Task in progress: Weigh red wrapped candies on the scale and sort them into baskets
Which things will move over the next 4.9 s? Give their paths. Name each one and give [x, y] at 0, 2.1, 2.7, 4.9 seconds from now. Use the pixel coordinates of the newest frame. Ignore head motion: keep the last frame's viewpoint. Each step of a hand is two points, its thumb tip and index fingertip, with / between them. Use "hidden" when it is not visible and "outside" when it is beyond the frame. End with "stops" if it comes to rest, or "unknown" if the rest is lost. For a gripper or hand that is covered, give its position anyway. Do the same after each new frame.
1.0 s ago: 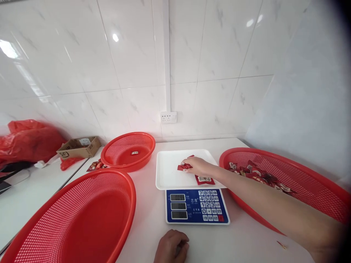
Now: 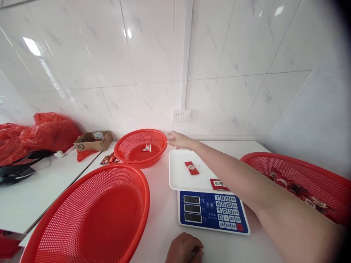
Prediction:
red candy with round logo: [192, 168] hidden [174, 153] hidden
right hand: [166, 143]/[166, 134] [230, 197]/[220, 185] [226, 195]/[218, 184] [211, 166]/[207, 166]

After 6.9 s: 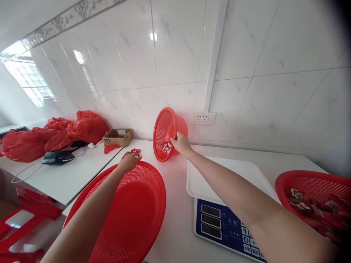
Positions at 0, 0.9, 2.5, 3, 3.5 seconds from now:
small red plastic basket: [169, 134] [159, 136] [100, 131] [88, 147] [76, 164]
large empty red basket: [121, 212] [120, 213] [127, 231] [143, 223] [148, 237]
left hand: [141, 156]/[139, 157] [142, 164]/[138, 160] [84, 155]/[87, 150] unknown
right hand: [172, 139]/[176, 140] [163, 142]/[165, 144] [157, 186]/[155, 171] [181, 229]/[176, 243] [191, 247]/outside

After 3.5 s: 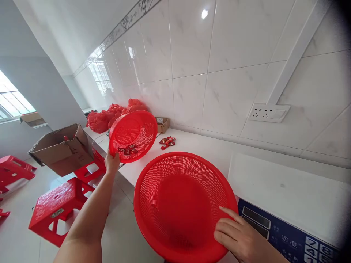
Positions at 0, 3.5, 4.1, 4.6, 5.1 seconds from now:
small red plastic basket: [133, 136] [202, 136] stops
large empty red basket: [185, 207] [173, 200] [170, 192] [190, 171] [190, 171]
left hand: [117, 152]/[114, 148] [147, 147]/[155, 148] [140, 168]/[139, 161] unknown
right hand: [230, 233]/[216, 245] [233, 243]/[227, 248] [207, 220]/[194, 207] outside outside

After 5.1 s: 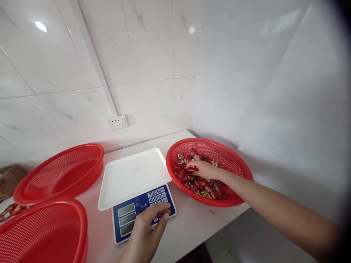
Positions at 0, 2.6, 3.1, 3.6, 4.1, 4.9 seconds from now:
red candy with dark picture: [192, 169] [137, 176] stops
long red wrapped candy: hidden hidden hidden hidden [122, 166] [118, 181]
right hand: [192, 173]/[186, 169] [190, 173]/[186, 172] [184, 174]/[184, 175] [178, 155]/[178, 154] [133, 161]/[135, 163] [136, 173]/[138, 162]

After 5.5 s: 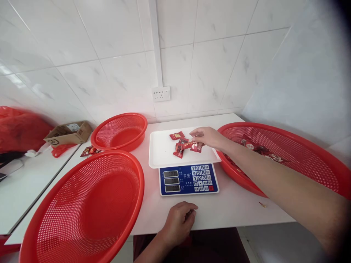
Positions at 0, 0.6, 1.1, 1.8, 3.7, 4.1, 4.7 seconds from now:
red candy with white lettering: [196, 147] [186, 138] [170, 148] stops
long red wrapped candy: [188, 145] [188, 145] [188, 145] [194, 151] [193, 150] [193, 150] [191, 153]
red candy with white characters: hidden hidden hidden hidden [273, 144] [235, 144] [186, 144]
right hand: [191, 140]/[188, 136] [185, 135]/[181, 130] [177, 138]/[176, 133] [196, 153]/[190, 140] [263, 148]/[263, 150] unknown

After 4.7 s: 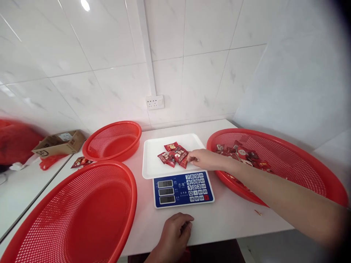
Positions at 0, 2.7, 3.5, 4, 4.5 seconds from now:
small red and orange candy: hidden [250, 179] [171, 156] [168, 156] [168, 156]
left hand: [190, 224]/[195, 221] [190, 225]/[196, 222] [189, 225]/[196, 221] [193, 233]/[200, 232] outside/[169, 260]
right hand: [193, 162]/[189, 164] [254, 177]/[246, 180] [181, 156]/[181, 147] [191, 222]/[191, 229] [182, 228]/[182, 233]

